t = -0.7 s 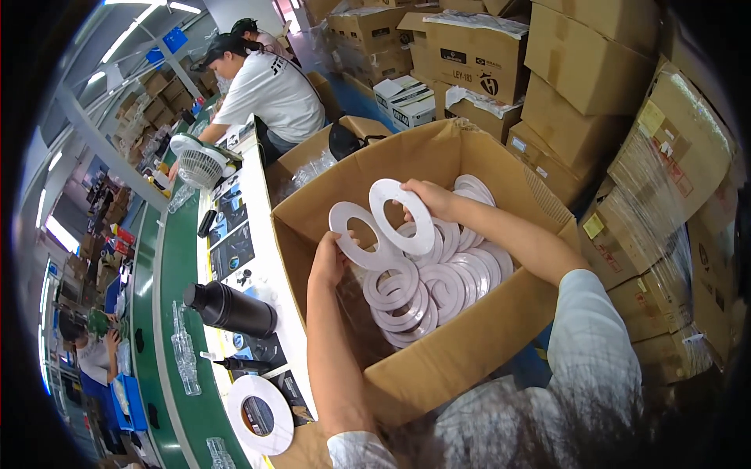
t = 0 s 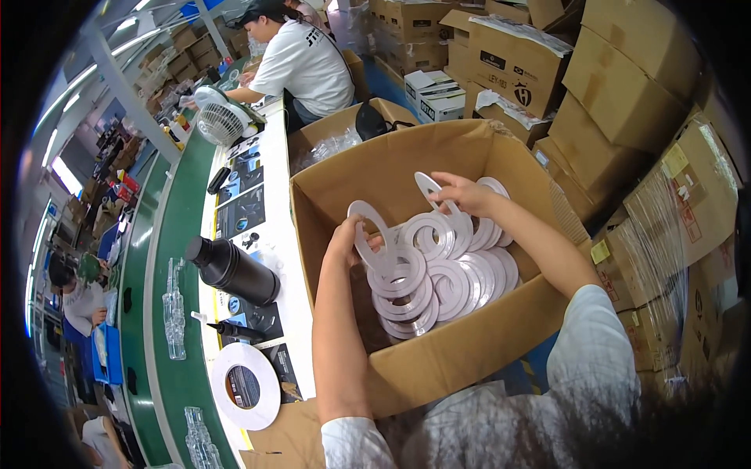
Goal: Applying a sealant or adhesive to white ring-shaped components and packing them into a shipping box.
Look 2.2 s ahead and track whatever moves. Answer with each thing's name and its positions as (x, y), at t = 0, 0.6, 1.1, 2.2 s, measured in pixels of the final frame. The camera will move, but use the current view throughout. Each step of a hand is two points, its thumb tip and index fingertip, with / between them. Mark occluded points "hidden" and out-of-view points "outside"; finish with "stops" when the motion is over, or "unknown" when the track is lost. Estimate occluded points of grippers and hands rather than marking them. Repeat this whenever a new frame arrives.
white plastic ring: (372, 237) (365, 222) (372, 228) (352, 207)
white plastic ring: (438, 202) (449, 197) (443, 178) (435, 181)
left hand: (362, 220)/(367, 225) (377, 209)/(375, 221) (385, 212)/(382, 224) (359, 203)/(358, 202)
right hand: (436, 192)/(427, 179) (442, 185)/(438, 181) (453, 168)/(442, 156) (444, 169)/(439, 170)

